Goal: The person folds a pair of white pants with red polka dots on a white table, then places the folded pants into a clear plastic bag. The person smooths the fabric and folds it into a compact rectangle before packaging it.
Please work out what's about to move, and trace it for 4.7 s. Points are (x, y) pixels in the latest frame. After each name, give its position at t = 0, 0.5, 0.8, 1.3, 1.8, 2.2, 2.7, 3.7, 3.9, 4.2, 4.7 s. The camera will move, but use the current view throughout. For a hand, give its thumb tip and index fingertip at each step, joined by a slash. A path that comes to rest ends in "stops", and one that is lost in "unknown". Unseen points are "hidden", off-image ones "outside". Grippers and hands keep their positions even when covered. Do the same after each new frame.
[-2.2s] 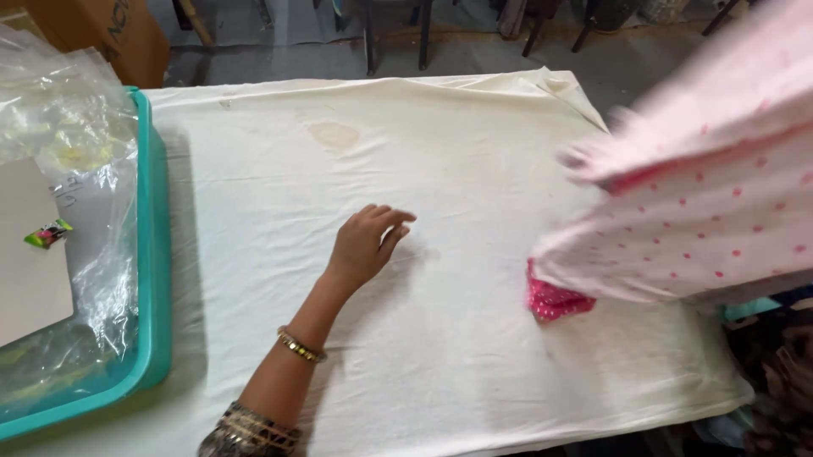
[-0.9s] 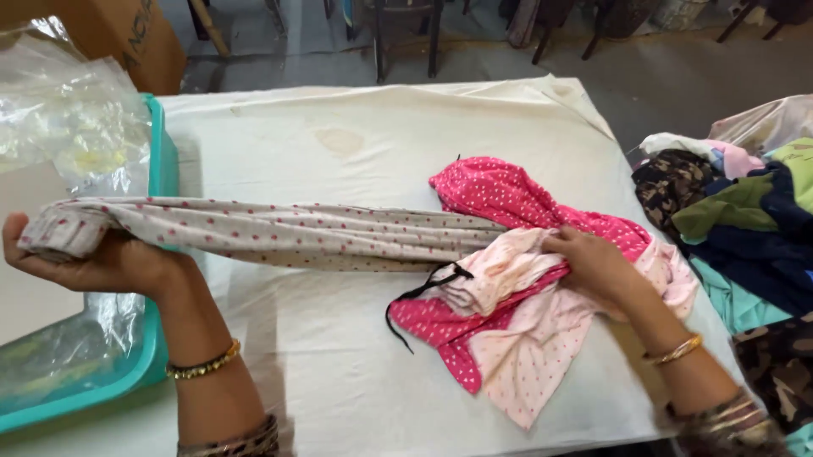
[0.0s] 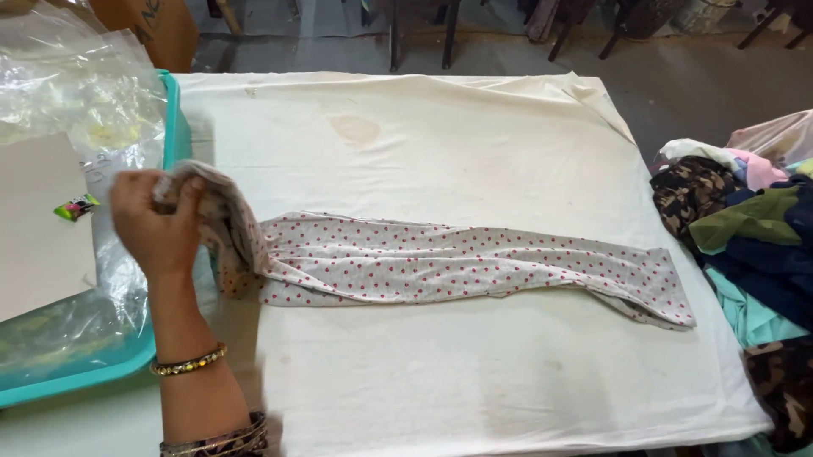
white pants with red polka dots: (406, 263) (337, 249) (371, 244) (445, 256) (445, 260) (444, 266) (437, 267) stops
teal tray of clear plastic bags: (70, 235) (70, 235) (70, 235) (70, 235) (70, 235) (70, 235) (18, 229) (17, 177) (14, 154) (22, 132) (47, 124)
left hand: (185, 190)/(168, 188) (83, 201)/(88, 173) (103, 190)/(92, 177) (267, 223)/(255, 192) (270, 328)/(288, 313) (254, 315)/(257, 280) (176, 343)/(131, 344) (153, 256)/(136, 260) (149, 225)/(131, 224) (156, 198)/(137, 193) (165, 201)/(133, 197)

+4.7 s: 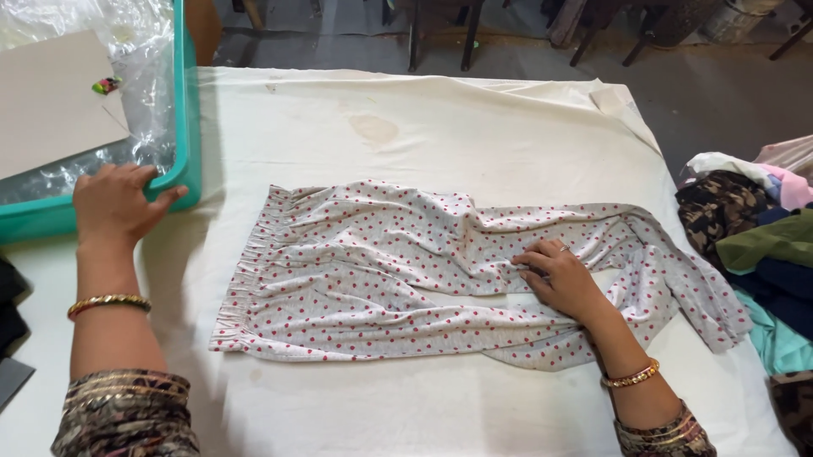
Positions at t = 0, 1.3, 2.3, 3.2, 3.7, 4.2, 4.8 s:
white pants with red polka dots: (457, 277) (440, 252) (422, 301) (426, 272) (432, 274) stops
teal tray of clear plastic bags: (74, 108) (60, 129) stops
left hand: (184, 191)/(152, 185) (249, 202)/(250, 174) (173, 359)/(188, 346) (246, 222)/(254, 214) (147, 225)/(159, 236) (50, 368)/(25, 364) (194, 283)/(199, 261)
right hand: (524, 274)/(518, 262) (630, 195)/(638, 162) (771, 339)/(757, 329) unknown

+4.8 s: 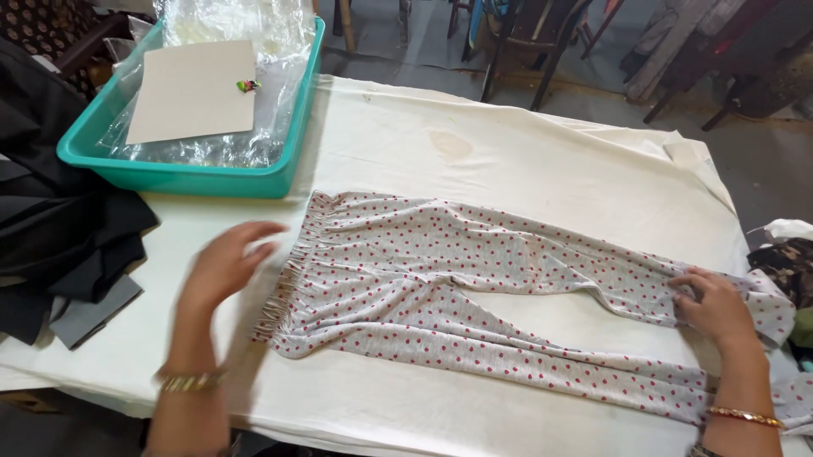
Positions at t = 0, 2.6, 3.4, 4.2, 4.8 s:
white pants with red polka dots: (483, 279) (483, 279) (483, 311) (483, 295) (447, 277)
left hand: (274, 245)/(281, 229) (102, 347)/(92, 302) (229, 342)/(239, 333) (314, 257)/(294, 238) (245, 192)/(229, 182)
right hand: (676, 295)/(677, 276) (634, 405)/(627, 388) (719, 442)/(708, 420) (662, 284)/(665, 262) (607, 252)/(613, 235)

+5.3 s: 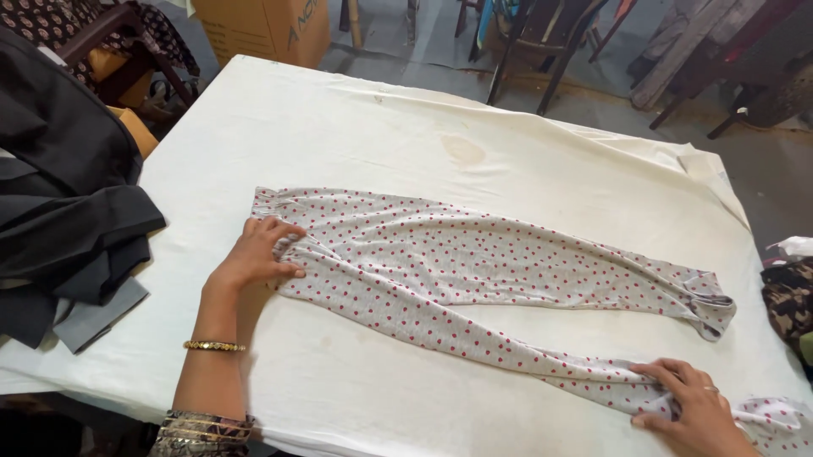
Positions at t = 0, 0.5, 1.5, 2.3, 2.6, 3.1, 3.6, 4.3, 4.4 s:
white pants with red polka dots: (464, 289) (459, 284) (467, 280) (463, 290) (466, 287) (469, 289) (464, 291) (470, 263) (470, 258)
left hand: (303, 276)/(300, 239) (263, 328)/(262, 298) (288, 210)/(260, 198) (281, 340)/(294, 304) (264, 317)/(279, 301) (261, 326)/(273, 313) (214, 319)/(228, 309) (256, 202)/(254, 208) (270, 190)/(266, 194)
right hand: (632, 411)/(635, 368) (685, 368)/(690, 357) (659, 262)/(676, 255) (641, 418)/(638, 388) (653, 393)/(650, 383) (582, 411)/(568, 367) (608, 415)/(599, 394) (712, 276)/(720, 277) (697, 260)/(706, 260)

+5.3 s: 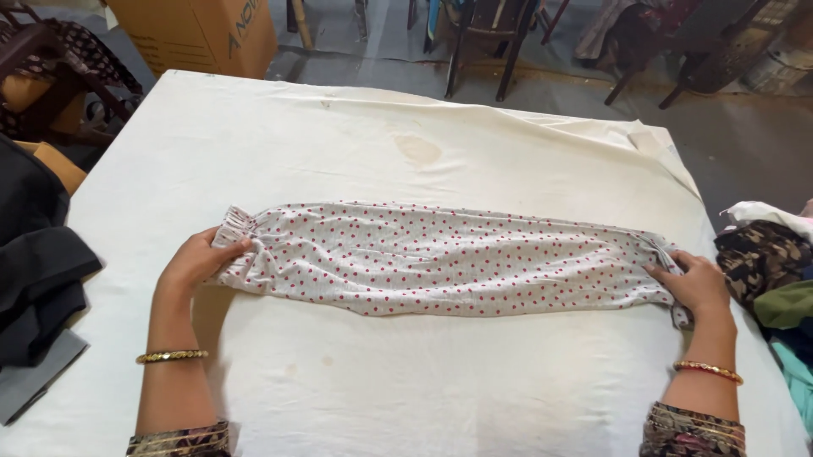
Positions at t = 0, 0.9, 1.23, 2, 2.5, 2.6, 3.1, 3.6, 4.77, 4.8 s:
white pants with red polka dots: (445, 260) (411, 286) (412, 282) (424, 279) (426, 279) (434, 276) (428, 270) (433, 273) (417, 283) (415, 283)
left hand: (248, 242)/(243, 240) (186, 258)/(160, 239) (191, 228)/(176, 228) (310, 252)/(307, 209) (211, 235)/(197, 224) (206, 240)/(182, 230) (209, 235)/(179, 221) (217, 244)/(171, 210) (304, 270)/(288, 227) (302, 270)/(286, 227)
right hand: (646, 269)/(667, 259) (654, 291)/(658, 273) (600, 267)/(604, 258) (465, 240)/(465, 224) (342, 233)/(341, 214) (311, 234)/(314, 211) (289, 220)/(290, 204) (321, 303)/(314, 258) (544, 271)/(557, 241) (566, 273)/(583, 244)

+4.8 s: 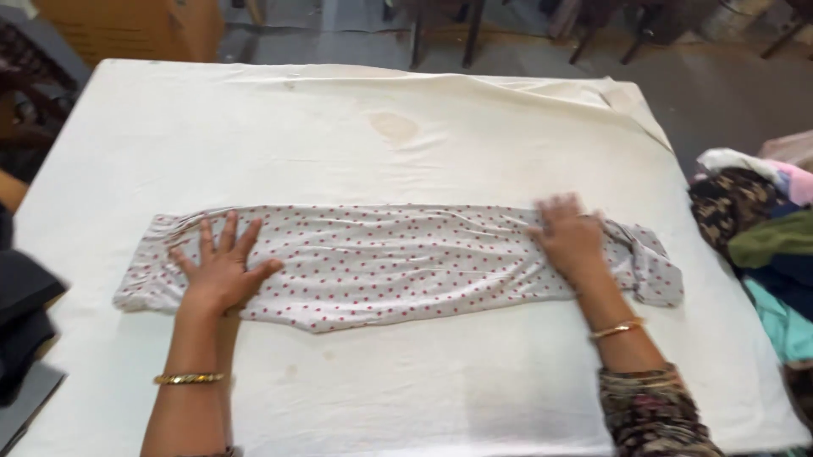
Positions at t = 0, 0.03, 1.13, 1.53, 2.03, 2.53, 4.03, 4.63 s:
white pants with red polka dots: (400, 263) (397, 262) (371, 270) (373, 270) (373, 272) (370, 267) (372, 269) (379, 271)
left hand: (282, 264)/(258, 222) (280, 265)/(256, 222) (534, 243)/(557, 254) (523, 224)/(558, 248) (523, 224)/(551, 239) (530, 235)/(551, 262) (552, 312)/(554, 283) (523, 274)/(535, 270)
right hand: (524, 234)/(534, 203) (545, 234)/(558, 203) (616, 257)/(610, 243) (634, 262)/(659, 237) (663, 243)/(659, 233) (664, 222)/(678, 227) (670, 246)/(683, 237) (674, 234)/(673, 224)

